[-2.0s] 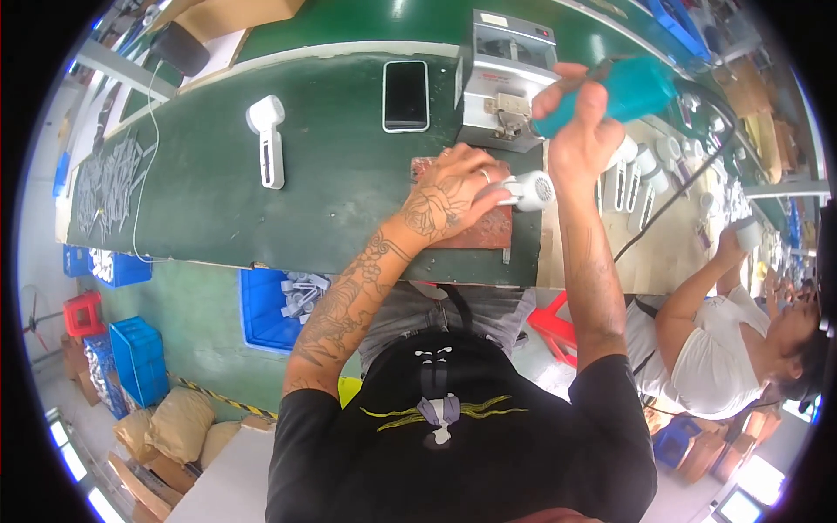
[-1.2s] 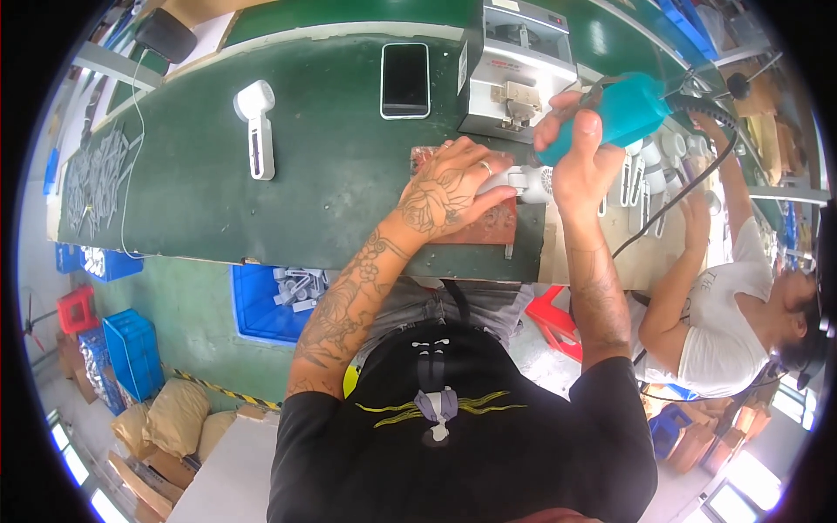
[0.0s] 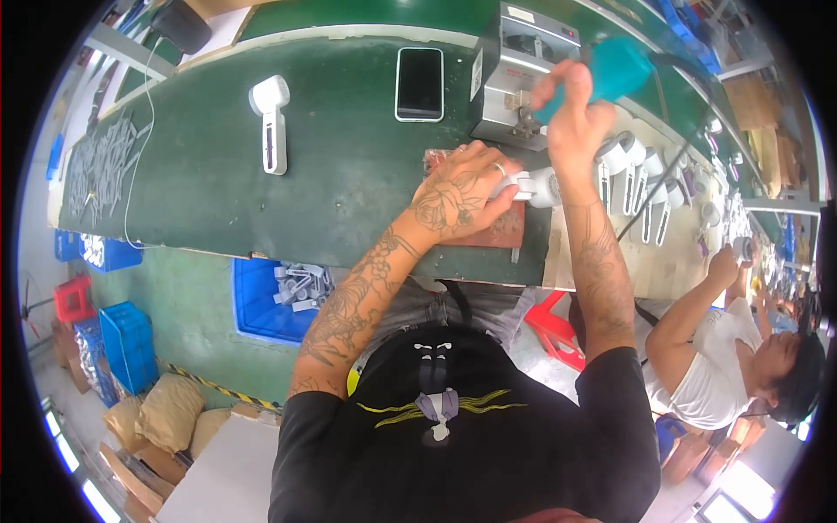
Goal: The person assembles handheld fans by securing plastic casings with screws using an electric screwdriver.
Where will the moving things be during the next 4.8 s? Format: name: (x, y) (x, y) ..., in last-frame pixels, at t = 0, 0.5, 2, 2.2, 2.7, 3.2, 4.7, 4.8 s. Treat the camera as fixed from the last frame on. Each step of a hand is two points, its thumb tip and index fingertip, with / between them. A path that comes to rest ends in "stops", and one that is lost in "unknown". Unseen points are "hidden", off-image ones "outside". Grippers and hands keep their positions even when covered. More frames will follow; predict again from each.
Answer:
teal electric screwdriver: (595, 78) (612, 84) (605, 164) (660, 246) (671, 259) (681, 271) (648, 136) (618, 92)
white handheld fan: (523, 186) (523, 185) (522, 200) (478, 175) (293, 128) stops
white handheld fan: hidden hidden hidden hidden (610, 176) (610, 176) (529, 189) (525, 189)
left hand: (508, 190)/(520, 167) (507, 190)/(518, 167) (513, 209)/(516, 185) (460, 206)/(455, 184) (528, 256)/(526, 236) (556, 266)/(554, 263) (507, 185)/(512, 168) (513, 189)/(515, 174)
right hand: (573, 66)/(549, 73) (592, 66)/(566, 66) (593, 158)/(565, 154) (701, 270)/(642, 204) unknown

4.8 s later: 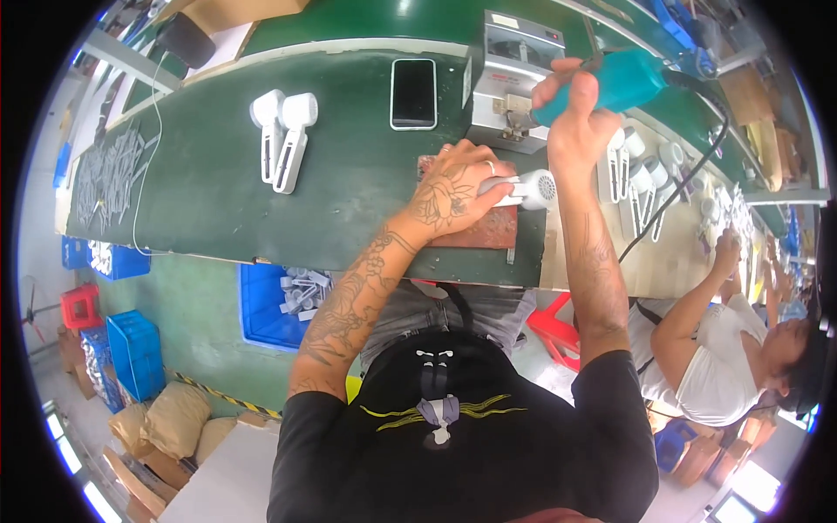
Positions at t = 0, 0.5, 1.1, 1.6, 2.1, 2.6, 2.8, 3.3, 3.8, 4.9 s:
teal electric screwdriver: (602, 88) (591, 99) (585, 127) (603, 119) (579, 87) (608, 161) (600, 166) (608, 188) (652, 284) (657, 237)
white handheld fan: (518, 190) (517, 189) (515, 191) (519, 193) (514, 191) (518, 191) (517, 192) (520, 205) (310, 137) (310, 137)
white handheld fan: hidden hidden hidden hidden hidden hidden hidden hidden (618, 151) (543, 209)
left hand: (507, 190)/(510, 176) (508, 190)/(509, 175) (508, 190)/(505, 178) (507, 190)/(509, 173) (502, 191)/(508, 174) (507, 194)/(499, 176) (507, 196)/(503, 177) (502, 213)/(506, 189) (469, 153)/(459, 125) (514, 214)/(518, 198)
right hand: (586, 70)/(558, 67) (567, 81)/(542, 86) (570, 117)/(543, 125) (584, 100)/(554, 103) (563, 75)/(540, 83) (597, 153)/(565, 140) (587, 159)/(557, 154) (610, 185)/(572, 175) (655, 303)/(617, 254) (667, 250)/(615, 198)

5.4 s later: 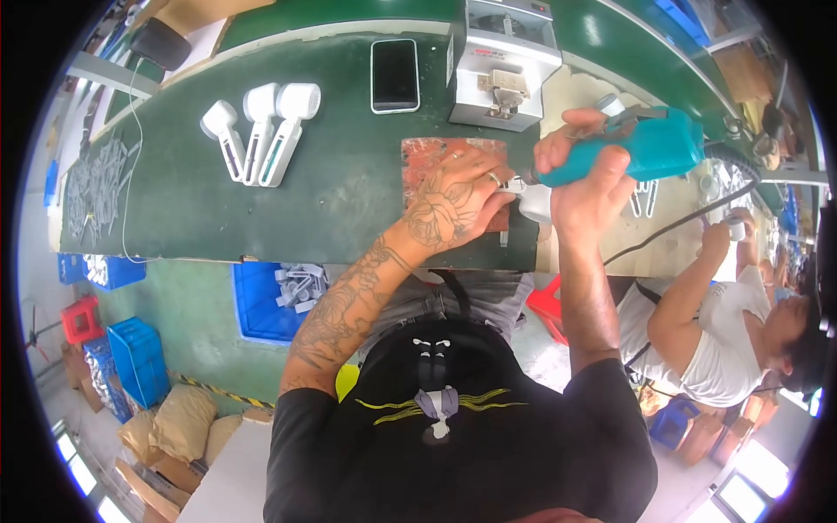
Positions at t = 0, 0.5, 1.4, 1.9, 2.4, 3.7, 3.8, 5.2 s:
teal electric screwdriver: (624, 150) (577, 51) (585, 106) hidden hidden (596, 132) (594, 132) (645, 303)
white handheld fan: (518, 194) (512, 169) (509, 169) (517, 175) (522, 169) (510, 168) (510, 168) (280, 137)
left hand: (509, 198)/(510, 178) (504, 184)/(503, 153) (503, 184)/(501, 155) (514, 177)/(508, 150) (508, 178)/(504, 153) (502, 178)/(495, 154) (503, 178)/(495, 155) (583, 141)/(566, 102)
right hand: (621, 153)/(567, 114) (560, 34)/(533, 37) (560, 92)/(537, 93) (591, 68)/(552, 84) (696, 6)/outside (582, 118)/(548, 112) (581, 118)/(547, 114) (641, 325)/(604, 271)

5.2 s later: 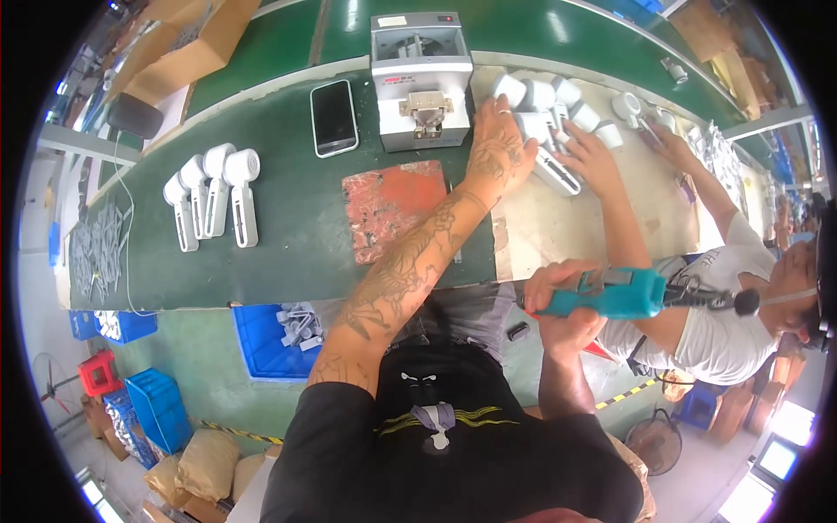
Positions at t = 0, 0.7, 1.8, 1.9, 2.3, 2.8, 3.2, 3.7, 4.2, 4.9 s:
teal electric screwdriver: (602, 295) (591, 281) (468, 52) (463, 52) (481, 96) (481, 103) (472, 52) (503, 92) (490, 131) (591, 258)
white handheld fan: (504, 102) (487, 145) (432, 186) (432, 185) (429, 185) (430, 186) (428, 184) (433, 185) (430, 186) (250, 190)
left hand: (530, 137)/(503, 101) (459, 188)/(467, 127) (441, 201)/(439, 167) (440, 202)/(438, 168) (442, 204)/(433, 168) (443, 202)/(429, 169) (426, 193)/(433, 166) (428, 193)/(435, 166) (431, 198)/(432, 171) (255, 219)/(242, 197)
right hand: (594, 322)/(554, 269) (582, 314)/(538, 256) (435, 48)/(430, 58) (435, 48)/(427, 59) (453, 90)/(443, 94) (450, 103)/(443, 116) (440, 43)/(431, 54) (470, 82)/(456, 96) (460, 131)/(453, 139) (616, 285)/(560, 229)

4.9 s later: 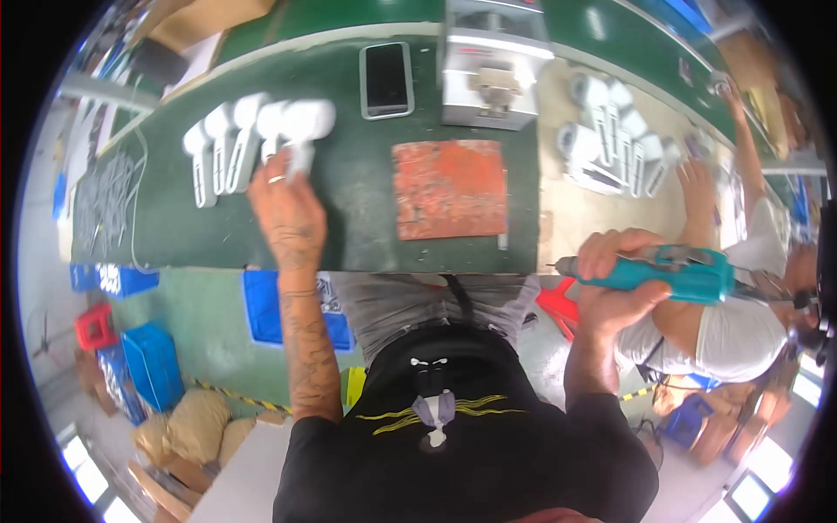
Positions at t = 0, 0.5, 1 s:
teal electric screwdriver: (650, 273) (654, 303) (644, 279)
left hand: (296, 174)/(284, 149) (586, 197)/(593, 169) (548, 192)/(552, 166)
right hand: (671, 304)/(623, 239) (652, 330)/(615, 266) (640, 305)/(604, 245)

